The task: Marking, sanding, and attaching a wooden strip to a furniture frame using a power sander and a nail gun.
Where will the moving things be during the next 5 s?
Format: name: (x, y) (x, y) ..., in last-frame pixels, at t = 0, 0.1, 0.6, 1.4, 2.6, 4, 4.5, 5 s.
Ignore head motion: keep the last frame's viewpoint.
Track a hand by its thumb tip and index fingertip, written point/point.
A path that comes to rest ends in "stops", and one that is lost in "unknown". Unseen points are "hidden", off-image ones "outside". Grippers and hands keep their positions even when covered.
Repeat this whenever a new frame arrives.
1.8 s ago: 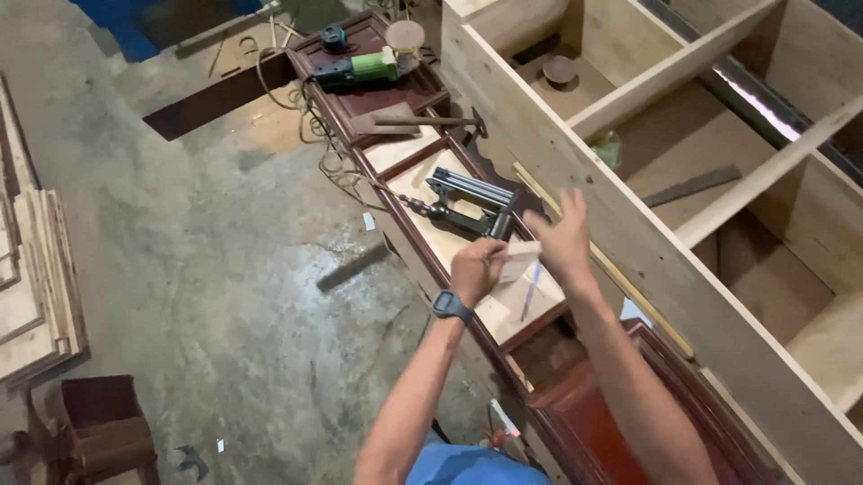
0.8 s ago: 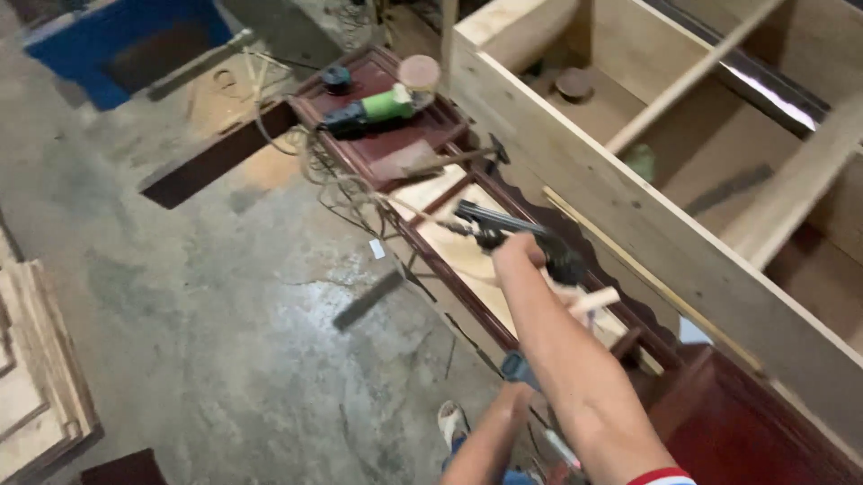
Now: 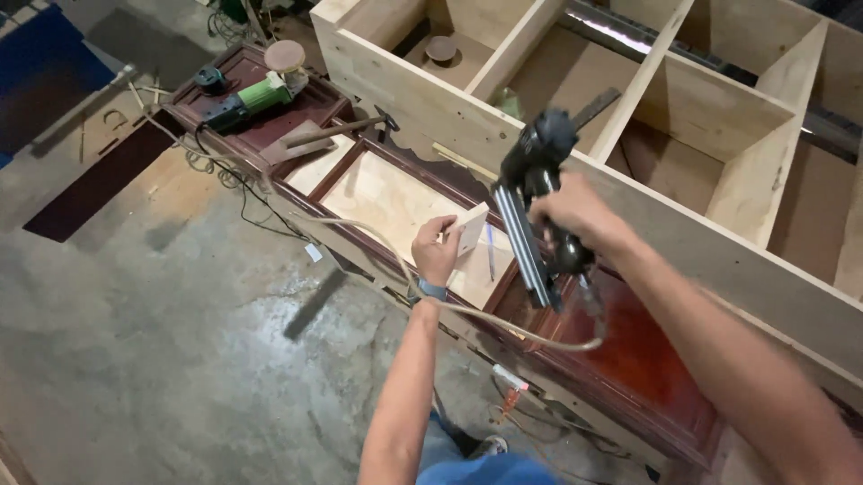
small light wooden board: (469, 230) (470, 232) (470, 235) (469, 238) (471, 241) (460, 247) stops
black pneumatic nail gun: (539, 209) (539, 220) (525, 219) (520, 225) (515, 223) (497, 236) (500, 239) (503, 242)
left hand: (463, 226)/(456, 218) (464, 227)/(457, 220) (469, 229)/(461, 220) (468, 228)/(460, 218) (469, 228)/(461, 220) (459, 243)/(451, 230) (461, 246)/(450, 230) (457, 245)/(448, 239)
right hand: (534, 217)/(535, 209) (534, 232)/(534, 218) (527, 239)/(531, 236) (525, 243)/(530, 242) (521, 240)/(524, 244) (498, 255)/(505, 253) (505, 255)/(507, 255) (499, 259)/(503, 260)

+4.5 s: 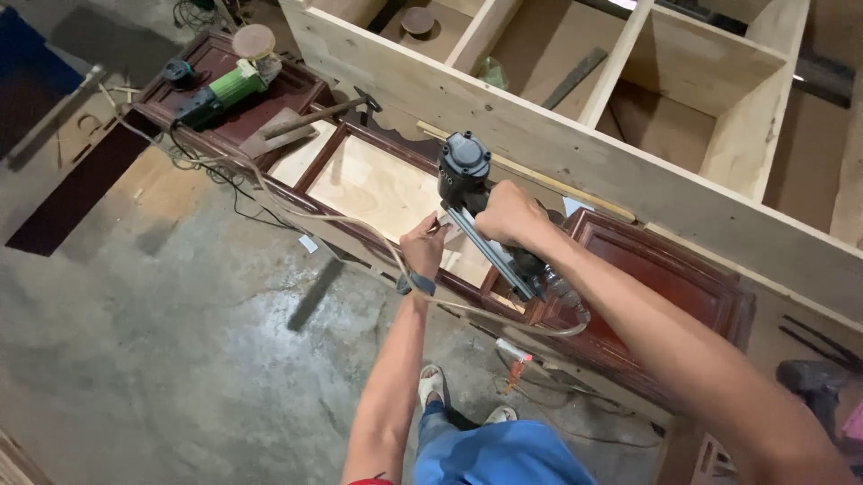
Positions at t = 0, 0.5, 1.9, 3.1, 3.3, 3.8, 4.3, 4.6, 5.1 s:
small light wooden board: (450, 229) (444, 230) (266, 358) (315, 268) (301, 246) (235, 213) (131, 141) (122, 111) (218, 126)
black pneumatic nail gun: (484, 216) (488, 218) (436, 225) (423, 227) stops
left hand: (449, 226)/(437, 210) (445, 225)/(435, 220) (282, 316)/(285, 315) (283, 250)/(278, 238) (272, 231)/(269, 223) (228, 194)/(209, 183) (150, 164)/(96, 117) (145, 135)/(83, 77) (212, 135)/(224, 132)
right hand: (491, 232)/(493, 231) (485, 236)/(490, 236) (432, 229)/(440, 227) (425, 231)/(423, 251) (424, 236)/(422, 247) (231, 263)/(256, 194) (179, 157)/(230, 140) (234, 98)/(287, 127) (246, 103)/(279, 118)

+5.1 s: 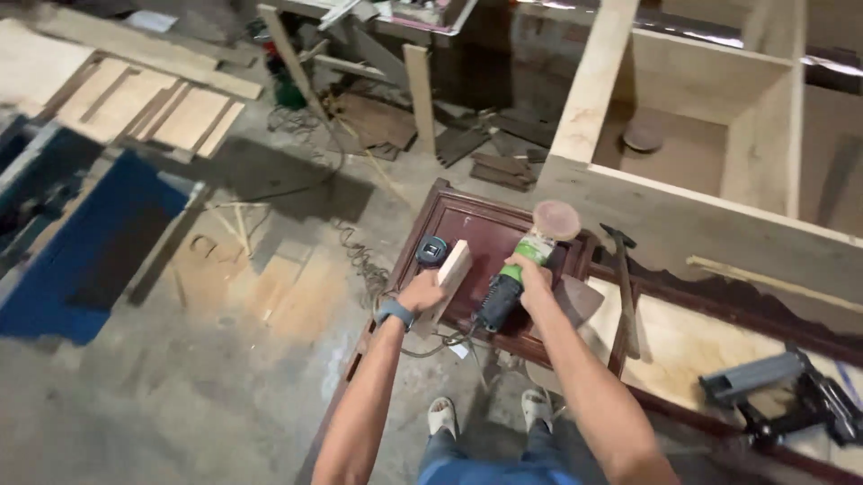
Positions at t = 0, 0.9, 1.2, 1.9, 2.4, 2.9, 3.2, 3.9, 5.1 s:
small light wooden board: (446, 280) (463, 271) (463, 271) (463, 271) (476, 263) (472, 260) stops
green power sander: (523, 267) (531, 282) (524, 286) (534, 276) (563, 280) (542, 300) (537, 301) (535, 299) (531, 297)
left hand: (450, 295)/(449, 283) (520, 323)/(501, 296) (493, 298)/(512, 329) (471, 316)/(474, 319) (469, 294)/(461, 255) (453, 275)/(453, 263) stops
right hand: (499, 261)/(519, 264) (530, 263)/(530, 265) (546, 249)/(532, 250) (545, 235)/(594, 246) (562, 248)/(619, 237) (518, 267)/(565, 234) (514, 272)/(555, 236) (512, 274)/(548, 236) (508, 270)/(545, 234)

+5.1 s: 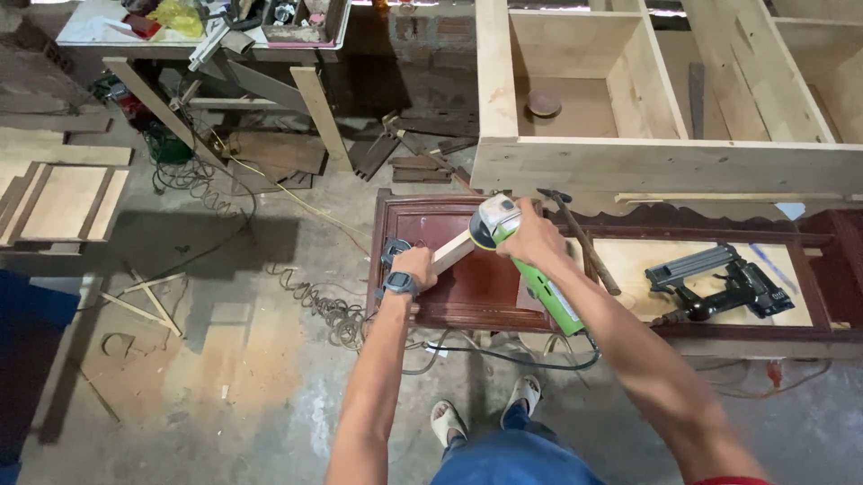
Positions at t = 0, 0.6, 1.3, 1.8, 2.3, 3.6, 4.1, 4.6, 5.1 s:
small light wooden board: (446, 256) (446, 255) (446, 254) (423, 257) (413, 255) (446, 258) (446, 254) (437, 276) (432, 265)
green power sander: (531, 269) (530, 267) (546, 259) (531, 263) (512, 272) (538, 265) (542, 271) (549, 285) (547, 283)
left hand: (434, 275)/(427, 267) (435, 275)/(428, 266) (431, 275)/(426, 266) (416, 275)/(412, 254) (413, 273)/(406, 253) (437, 275)/(421, 250) (446, 291)/(422, 247) (423, 302)/(426, 272) (412, 265)/(409, 255)
right hand: (494, 253)/(515, 209) (493, 251)/(513, 208) (514, 234)/(541, 200) (501, 246)/(513, 214) (484, 255)/(493, 221) (526, 237)/(540, 224) (526, 246)/(552, 224) (524, 263)/(551, 229) (523, 265)/(552, 230)

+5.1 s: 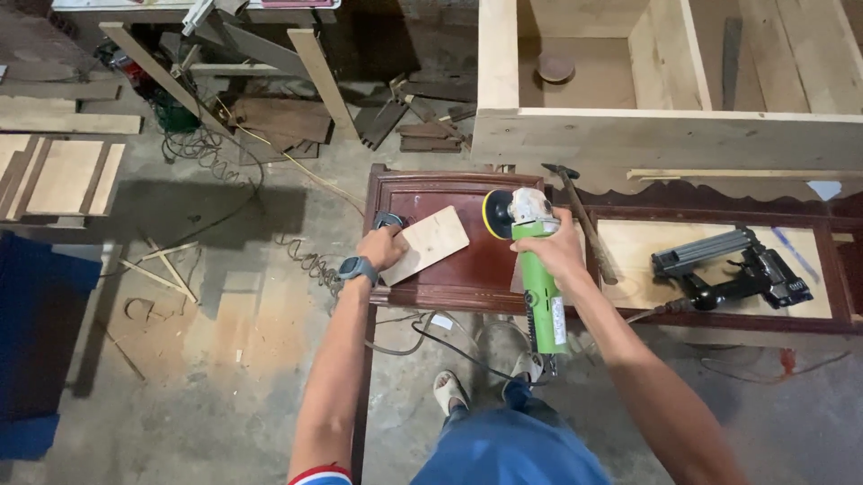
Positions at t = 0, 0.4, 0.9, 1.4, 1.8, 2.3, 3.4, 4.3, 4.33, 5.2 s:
small light wooden board: (426, 245) (421, 260) (397, 283) (394, 289) (395, 292) (364, 263) (354, 273) (329, 203) (328, 203) (341, 208)
green power sander: (538, 269) (534, 266) (510, 286) (499, 289) (501, 280) (506, 262) (515, 261) (448, 284) (448, 284) (461, 281)
left hand: (405, 244)/(404, 234) (402, 238)/(393, 257) (382, 260)/(367, 282) (380, 265)/(368, 283) (378, 268)/(367, 291) (335, 267)/(390, 263) (365, 259)/(344, 266) (294, 183)/(293, 199) (295, 184)/(294, 198) (314, 184)/(311, 200)
right hand: (512, 251)/(548, 213) (494, 253)/(525, 206) (468, 282)/(482, 228) (461, 289)/(465, 236) (465, 271)/(481, 219) (476, 245)/(507, 199) (487, 246)/(530, 202) (418, 292)/(422, 234) (419, 292)/(422, 234) (429, 283)/(437, 229)

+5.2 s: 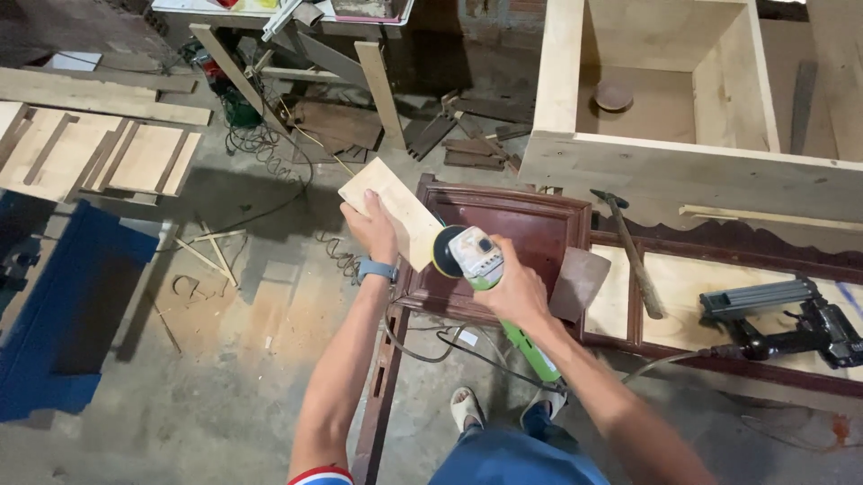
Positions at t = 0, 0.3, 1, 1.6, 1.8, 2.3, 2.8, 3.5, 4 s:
small light wooden board: (392, 213) (391, 214) (457, 242) (519, 260) (519, 260) (519, 260) (515, 259) (634, 290) outside
green power sander: (503, 296) (514, 293) (569, 269) (575, 273) (551, 274) (502, 277) (468, 237) (485, 241) (477, 242)
left hand: (370, 188)/(365, 203) (366, 193)/(362, 206) (431, 236)/(423, 236) (521, 311)/(516, 280) (523, 352)/(515, 306) (517, 322)/(505, 295) (478, 294)/(455, 269) (471, 291)/(457, 249) (462, 285)/(441, 252)
right hand: (471, 295)/(484, 243) (483, 289)/(500, 235) (556, 242)/(602, 223) (586, 230)/(593, 234) (559, 232)/(561, 231) (505, 241)/(501, 246) (505, 289)/(539, 250) (630, 298)/(616, 269) outside

